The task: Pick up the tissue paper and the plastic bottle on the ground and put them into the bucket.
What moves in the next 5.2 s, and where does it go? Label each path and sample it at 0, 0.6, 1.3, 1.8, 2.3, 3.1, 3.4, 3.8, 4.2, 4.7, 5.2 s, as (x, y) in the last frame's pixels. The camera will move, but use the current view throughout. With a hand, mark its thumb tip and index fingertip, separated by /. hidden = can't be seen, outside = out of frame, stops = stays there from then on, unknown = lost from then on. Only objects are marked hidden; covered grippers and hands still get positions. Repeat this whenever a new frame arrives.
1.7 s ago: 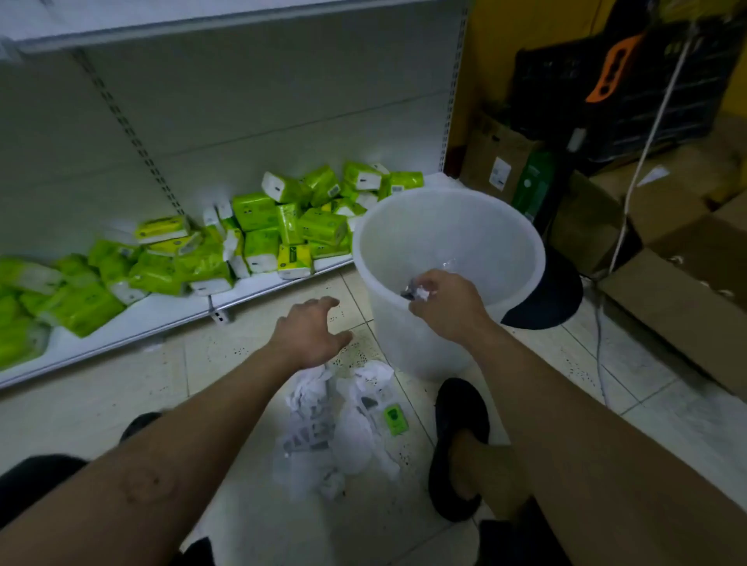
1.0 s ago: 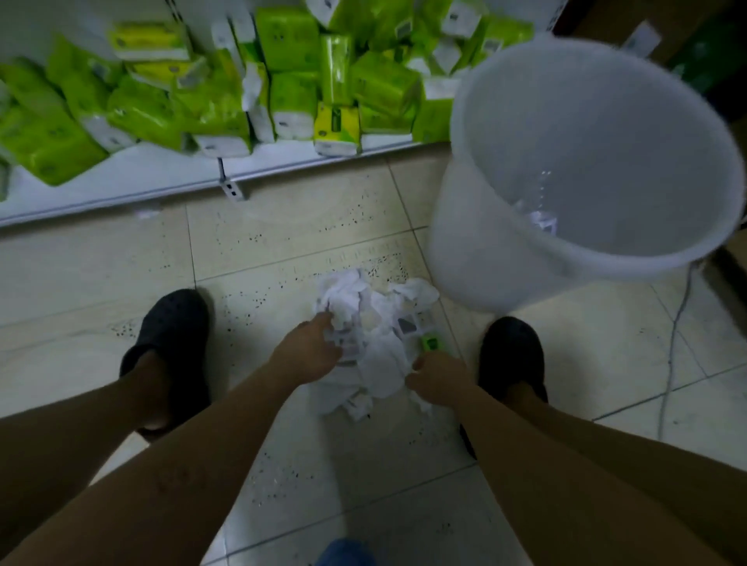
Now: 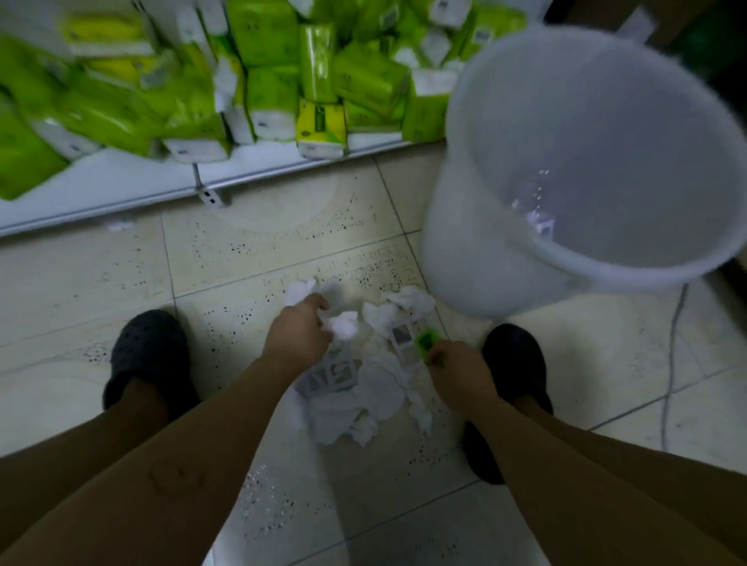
small green packet: (427, 342) (550, 231) hidden hidden hidden hidden hidden hidden hidden hidden hidden
crumpled white tissue: (340, 326) (430, 284) hidden hidden hidden hidden hidden hidden hidden hidden hidden
crumpled white tissue: (300, 292) (300, 292) (300, 292) (300, 292) (300, 292) (309, 348) (314, 307) (377, 283) (507, 200) hidden hidden
crumpled white tissue: (381, 315) (381, 315) (381, 315) (381, 315) (381, 315) (371, 316) (372, 304) (504, 235) (601, 202) (620, 208) hidden
left hand: (329, 331)/(328, 308) (401, 279)/(415, 280) (537, 239)/(522, 190) (389, 296)/(359, 247) (309, 324)/(301, 309) (284, 343)/(294, 338) (281, 308)/(299, 303) (366, 282)/(369, 261) (510, 194)/(511, 193) (570, 201)/(545, 134) (409, 318)/(376, 268)
right hand: (437, 358)/(429, 361) (591, 273)/(609, 246) (642, 220)/(663, 184) (483, 305)/(479, 280) (378, 339)/(378, 329) (363, 319)/(369, 311) (366, 308)/(367, 307) (545, 264)/(525, 253) (658, 210)/(677, 217) (661, 237)/(713, 156) (443, 318)/(460, 233)

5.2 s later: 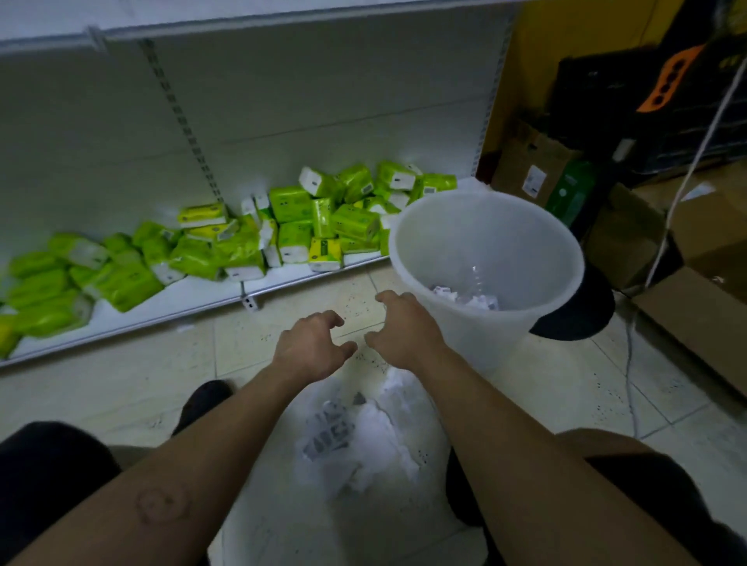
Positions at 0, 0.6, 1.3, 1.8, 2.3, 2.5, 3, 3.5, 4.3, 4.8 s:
crumpled white tissue: (397, 378) (397, 378) (390, 382) (362, 345) (429, 272) (483, 284) (502, 294) hidden hidden hidden
white plastic grid piece: (321, 384) (321, 384) (324, 384) (313, 335) (375, 268) (431, 251) hidden hidden hidden hidden
left hand: (356, 341)/(341, 319) (311, 393)/(302, 384) (317, 398)/(312, 380) (309, 340)/(305, 352) (370, 264)/(356, 281) (420, 263)/(415, 276) (454, 280)/(431, 264) (371, 359)/(355, 337) (324, 445)/(321, 420) (331, 445)/(319, 423)
right hand: (367, 333)/(377, 293) (386, 389)/(393, 383) (385, 380)/(391, 373) (359, 341)/(362, 344) (429, 270)/(433, 273) (493, 280)/(487, 277) (519, 275)/(521, 257) (400, 355)/(401, 339) (372, 430)/(379, 412) (388, 440)/(406, 411)

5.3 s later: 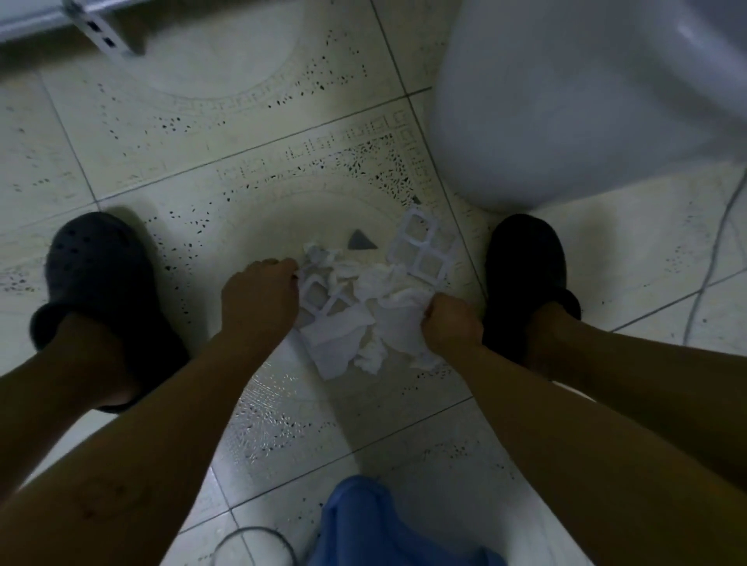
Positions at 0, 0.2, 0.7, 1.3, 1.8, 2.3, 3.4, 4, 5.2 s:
white plastic grid piece: (306, 280) (301, 266) (304, 239) outside hidden hidden hidden hidden hidden
white tissue sheet: (405, 321) (403, 317) (445, 303) outside outside hidden hidden hidden hidden
large white tissue sheet: (336, 338) (336, 338) (336, 338) (336, 338) (336, 338) (336, 338) (378, 260) (364, 227) hidden
white plastic grid piece: (423, 246) (423, 246) (423, 246) (423, 246) (423, 246) (423, 246) (420, 226) (446, 234) outside
left hand: (289, 272)/(290, 278) (284, 265)/(283, 271) (277, 259)/(289, 264) unknown
right hand: (428, 312)/(435, 311) (421, 326)/(433, 335) (502, 286)/(468, 288) outside outside (574, 337)/(590, 182) (427, 252)/(440, 215) (458, 253)/(460, 265) outside

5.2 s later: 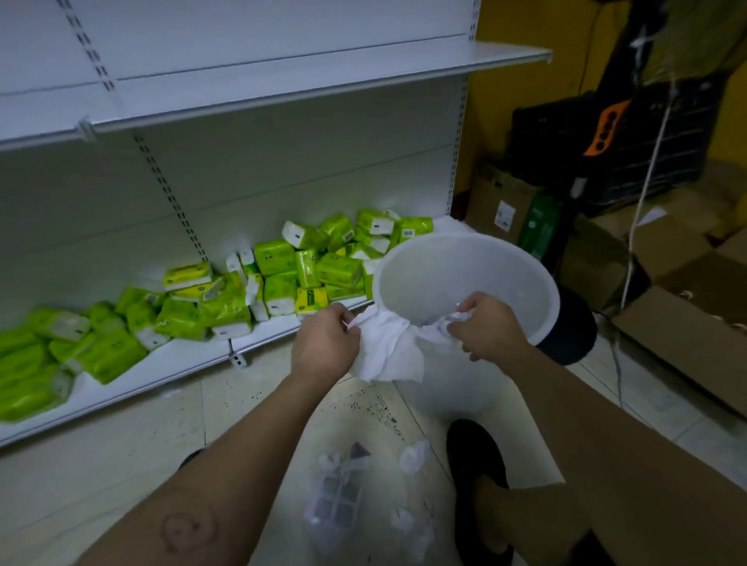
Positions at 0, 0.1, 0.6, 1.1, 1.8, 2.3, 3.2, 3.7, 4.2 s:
large white tissue sheet: (384, 345) (405, 331) (439, 299) hidden hidden hidden hidden hidden hidden
white plastic grid piece: (444, 329) (461, 323) hidden hidden hidden hidden hidden hidden hidden
small crumpled white tissue: (403, 519) (403, 519) (403, 519) (403, 519) (403, 519) (409, 541) (344, 431) (368, 348) (427, 292)
crumpled white tissue: (414, 456) (414, 456) (414, 456) (414, 456) (420, 526) outside (391, 474) (433, 335) (478, 289)
left hand: (353, 326)/(355, 327) (370, 313)/(374, 315) (436, 315)/(426, 286) (391, 412)/(382, 381) outside/(385, 526) (401, 559)/(405, 526) (342, 440)/(334, 444) (377, 358)/(350, 373) (434, 304)/(418, 300)
right hand: (452, 324)/(458, 320) (467, 315)/(476, 317) (478, 311)/(492, 299) (405, 402)/(407, 362) outside outside (374, 475)/(384, 473) (427, 330)/(426, 331) (457, 319)/(469, 285)

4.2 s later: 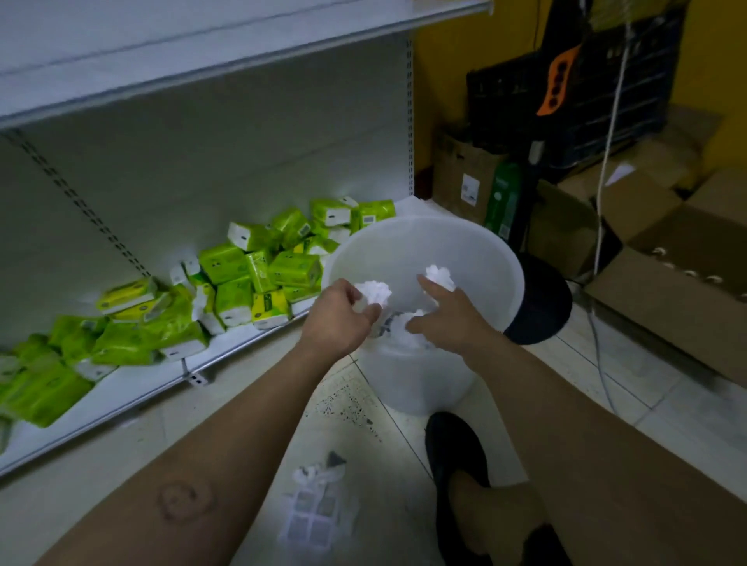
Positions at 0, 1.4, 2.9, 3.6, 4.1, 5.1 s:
crumpled white tissue: (439, 278) hidden (459, 318) stops
twisted white tissue scrap: (317, 475) (314, 479) (264, 448) (277, 404) (340, 315) hidden
gray triangular fragment: (335, 460) (335, 460) (311, 438) (314, 366) (411, 308) hidden
left hand: (380, 307)/(362, 304) (292, 501)/(286, 478) (233, 456)/(233, 458) (221, 412)/(241, 410) (314, 301)/(314, 292) (281, 414)/(258, 366)
right hand: (406, 321)/(419, 279) (326, 498)/(337, 471) (315, 436)/(322, 443) (311, 362)/(321, 364) (407, 303)/(417, 321) (298, 419)/(306, 343)

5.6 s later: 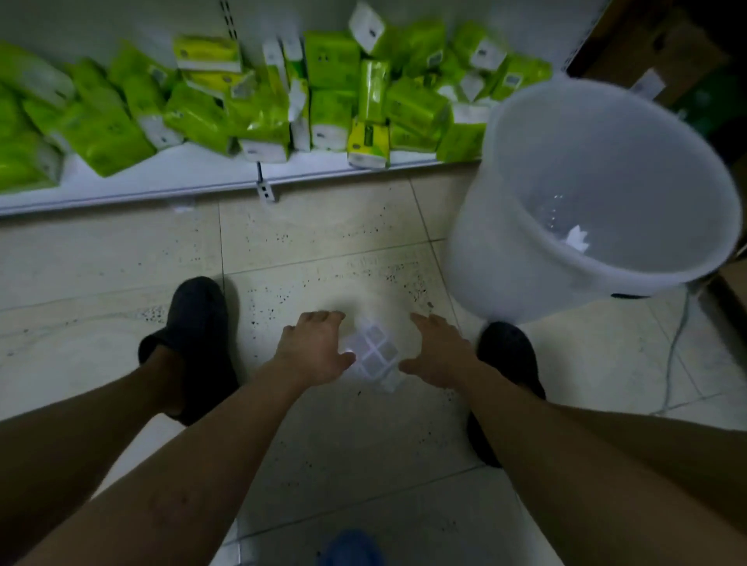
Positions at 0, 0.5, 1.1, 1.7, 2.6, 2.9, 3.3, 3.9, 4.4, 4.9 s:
flat white tissue sheet: (354, 408) (354, 408) (391, 293) (385, 247) hidden outside outside hidden hidden hidden
white plastic grid piece: (372, 351) (404, 319) (404, 327) (414, 289) (559, 201) (586, 208) (565, 232) (582, 235) (582, 235) hidden
left hand: (355, 353)/(340, 309) (371, 350)/(359, 320) (387, 325)/(384, 325) (352, 273)/(355, 273) (470, 170)/(459, 186) (558, 180)/(558, 186) (599, 189)/(560, 165) (444, 347)/(428, 314) (361, 376)/(351, 348) (342, 386)/(337, 360)
right hand: (396, 363)/(414, 310) (389, 349)/(406, 314) (406, 321)/(407, 327) (423, 280)/(422, 299) (653, 203)/(652, 192) (706, 209)/(697, 203) (639, 223)/(658, 192) (470, 334)/(475, 298) (388, 389)/(411, 363) (390, 383)/(393, 380)

